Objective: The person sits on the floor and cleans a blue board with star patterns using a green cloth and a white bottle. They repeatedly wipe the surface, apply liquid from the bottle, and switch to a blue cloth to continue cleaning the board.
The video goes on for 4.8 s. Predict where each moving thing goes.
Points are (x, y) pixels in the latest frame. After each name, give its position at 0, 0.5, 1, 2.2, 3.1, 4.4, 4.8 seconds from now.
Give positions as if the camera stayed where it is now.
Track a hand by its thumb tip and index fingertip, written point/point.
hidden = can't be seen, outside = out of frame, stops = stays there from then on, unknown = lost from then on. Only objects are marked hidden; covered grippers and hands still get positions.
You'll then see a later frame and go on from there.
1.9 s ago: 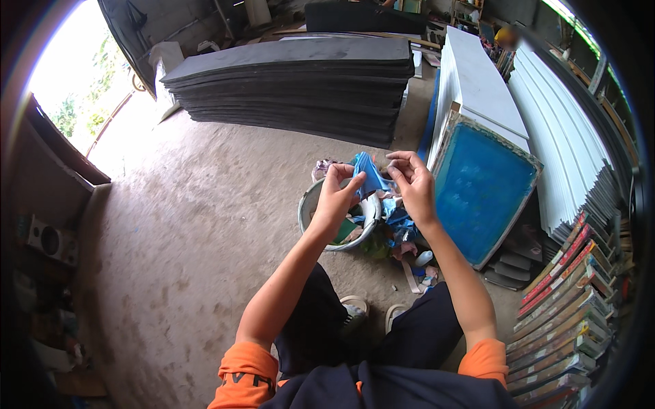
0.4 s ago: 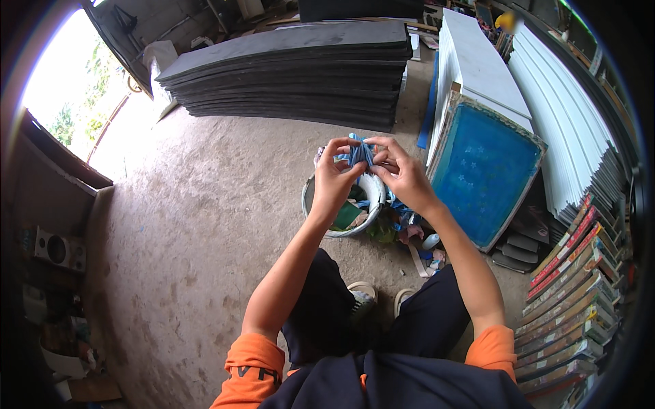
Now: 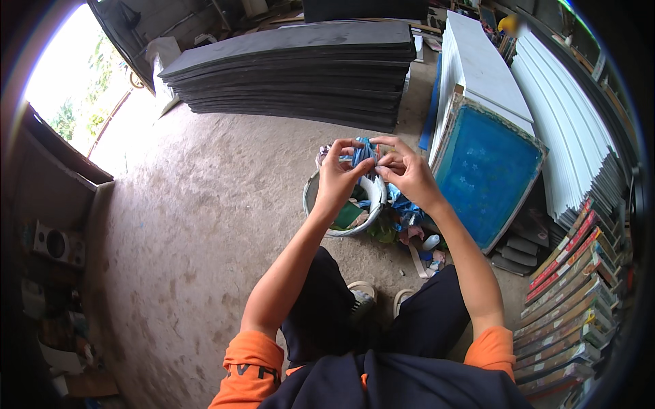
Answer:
light blue wiping cloth: (363, 154) (374, 154) (365, 166) (368, 181) (441, 211) (417, 224) (415, 218)
left hand: (372, 162)/(360, 146) (360, 161)/(350, 146) (366, 159)/(352, 154) (352, 170)/(346, 164) (440, 219)/(445, 193) (385, 210)/(388, 201) (354, 197)/(346, 191)
right hand: (381, 169)/(375, 142) (395, 158)/(392, 159) (374, 168)/(379, 162) (377, 176)/(381, 170) (446, 205)/(449, 205) (418, 217)/(418, 214) (416, 211)/(415, 211)

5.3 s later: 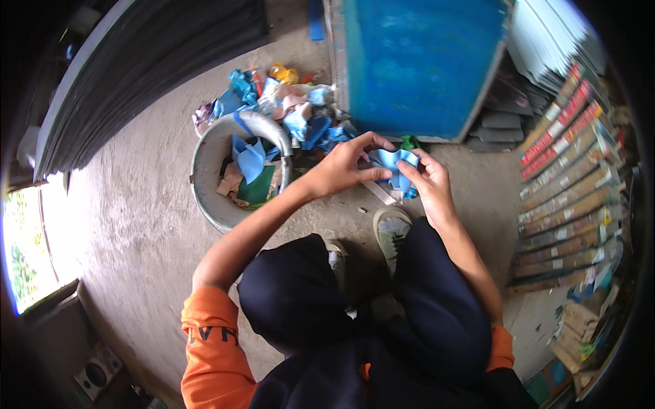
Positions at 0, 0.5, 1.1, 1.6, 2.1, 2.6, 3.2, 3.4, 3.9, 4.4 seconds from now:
light blue wiping cloth: (397, 166) (437, 166) (425, 151) (407, 168) (396, 159) (398, 157) (454, 176) (452, 191) (449, 176) (437, 142)
small white bottle: (380, 157) (380, 157) (378, 161) (392, 153) (370, 155) (376, 153) (425, 128) (434, 136) (419, 134) (421, 137)
left hand: (391, 175)/(389, 149) (420, 157)/(404, 139) (386, 167)/(371, 149) (396, 162)/(389, 140) (378, 162)/(369, 142) (385, 159)/(373, 142) (441, 149)/(422, 114) (445, 159)/(433, 117) (430, 152)/(420, 115) (423, 154)/(415, 130)
right hand: (400, 163)/(398, 159) (457, 174)/(456, 170) (433, 153)/(437, 156) (435, 135)/(433, 131) (403, 160)/(407, 154) (402, 145)/(408, 143) (455, 144)/(455, 126) (451, 155)/(441, 138) (455, 142)/(450, 136) (440, 126)/(436, 119)

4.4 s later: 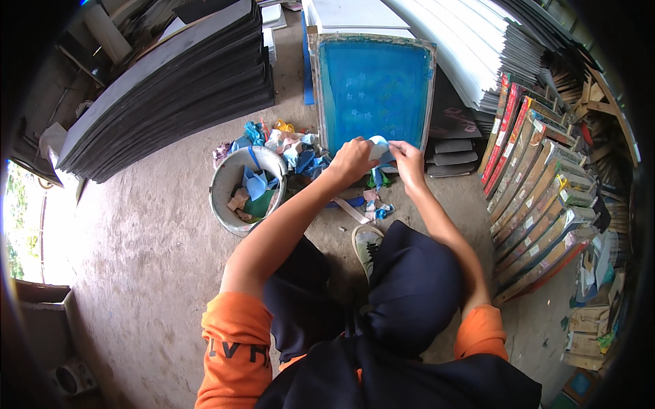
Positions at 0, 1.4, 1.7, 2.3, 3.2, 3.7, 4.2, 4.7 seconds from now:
light blue wiping cloth: (381, 149) (387, 154) (385, 155) (383, 173) (374, 135) (372, 138) (357, 137) (360, 132)
small white bottle: (372, 151) (377, 158) (376, 153) (347, 179) (351, 189) stops
left hand: (376, 164)/(369, 150) (373, 170)/(373, 156) (369, 160)/(372, 147) (355, 185)/(349, 171) (348, 181)/(340, 167) (327, 139)/(312, 122) (323, 140)/(315, 121) (322, 144)/(316, 121)
right hand: (388, 146)/(386, 143) (396, 155)/(393, 150) (394, 155)/(391, 151) (390, 172)/(390, 170) (376, 140)/(380, 134) (358, 162)/(360, 141) (347, 161)/(343, 144) (353, 155)/(347, 141)

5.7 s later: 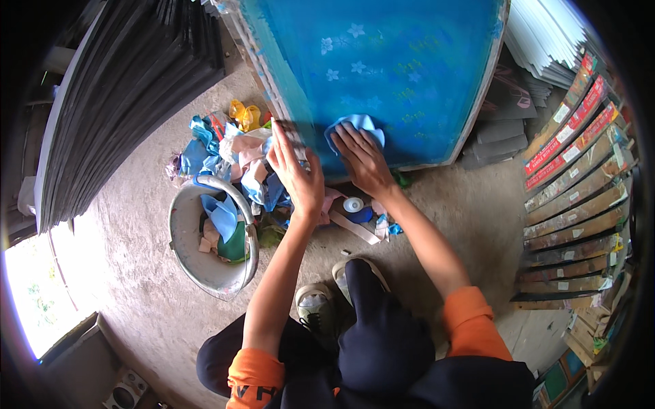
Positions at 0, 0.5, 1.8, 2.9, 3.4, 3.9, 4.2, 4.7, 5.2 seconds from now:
light blue wiping cloth: (355, 133) (366, 150) (394, 140) (348, 139) (386, 133) (404, 117) (396, 138) (374, 191) (374, 191)
whitish cloth strip: (355, 229) (355, 229) (355, 229) (355, 229) (355, 229) (355, 229) (355, 229) (355, 229) (374, 226)
left hand: (304, 151)/(276, 121) (302, 157)/(272, 124) (310, 156)/(279, 124) (308, 156)/(281, 125) (316, 156)/(284, 126) (332, 163)/(311, 133) (335, 186)/(327, 160) (350, 204)/(352, 185) (364, 204)/(368, 187)
right hand: (350, 151)/(339, 132) (359, 167)/(352, 148) (381, 156)/(374, 136) (345, 161)/(330, 142) (372, 151)/(367, 127) (406, 131)/(393, 114) (401, 141)/(398, 136) (391, 204)/(395, 196) (392, 214)/(389, 197)

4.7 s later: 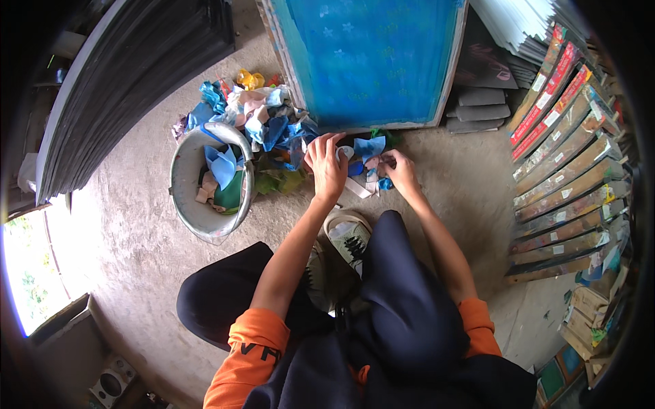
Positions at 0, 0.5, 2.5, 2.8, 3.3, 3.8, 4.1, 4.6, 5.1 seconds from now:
whitish cloth strip: (357, 188) (363, 176) (317, 81) (338, 88) (351, 109) (338, 77) (328, 80) (346, 82) (368, 90)
left hand: (341, 153)/(342, 134) (353, 147)/(356, 131) (312, 95)/(307, 90) (325, 100)/(316, 89) (335, 117)/(337, 111) (307, 96)/(299, 88) (310, 100)/(300, 92) stops
right hand: (380, 163)/(384, 155) (381, 167)/(377, 151) (342, 82)/(338, 77) (347, 90)/(350, 85) (360, 108)/(364, 104) (341, 83)/(340, 81) (333, 87)/(332, 84) (354, 88)/(353, 86) (357, 91)/(357, 91)

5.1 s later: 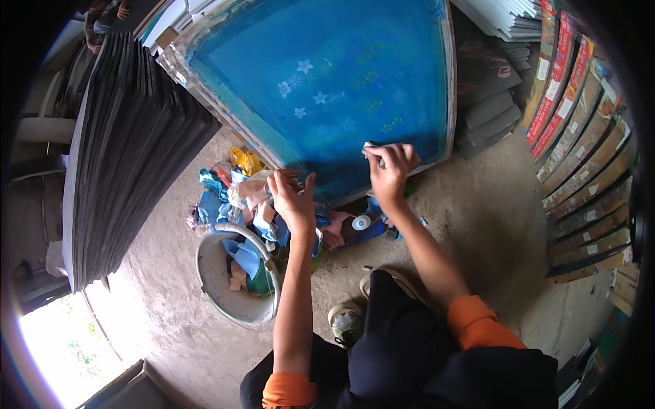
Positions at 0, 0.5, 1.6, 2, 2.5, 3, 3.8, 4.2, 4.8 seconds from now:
light blue wiping cloth: (374, 208) (374, 208) (374, 208) (374, 208) (384, 204) (380, 205) (380, 195) (374, 211) (390, 202)
small white bottle: (361, 223) (361, 223) (361, 223) (361, 223) (361, 222) (371, 223) (376, 223) (379, 220) (363, 224)
whitish cloth strip: (368, 149) (340, 148) (477, 257) (431, 231) (432, 228) stops
left hand: (311, 175)/(293, 174) (318, 180)/(303, 172) (325, 274)/(310, 242) (335, 238)/(325, 212) (368, 230)/(357, 205) (383, 231)/(370, 213) (390, 226)/(373, 213) (386, 227)/(367, 218) (373, 228)/(368, 212)
right hand: (357, 152)/(357, 154) (344, 149)/(346, 151) (488, 192)/(491, 190) (433, 207)/(434, 190) (392, 193)/(396, 182) (395, 197)/(394, 192) (388, 206)/(387, 200) (385, 207)/(384, 204) (403, 193)/(399, 191)

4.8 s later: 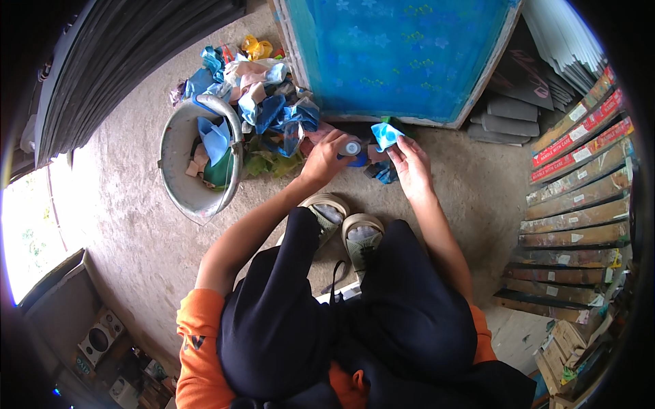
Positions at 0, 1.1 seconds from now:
light blue wiping cloth: (386, 136) (397, 78)
left hand: (356, 159)/(357, 141) (314, 103)/(314, 74)
right hand: (400, 137)/(396, 135) (399, 75)/(400, 72)

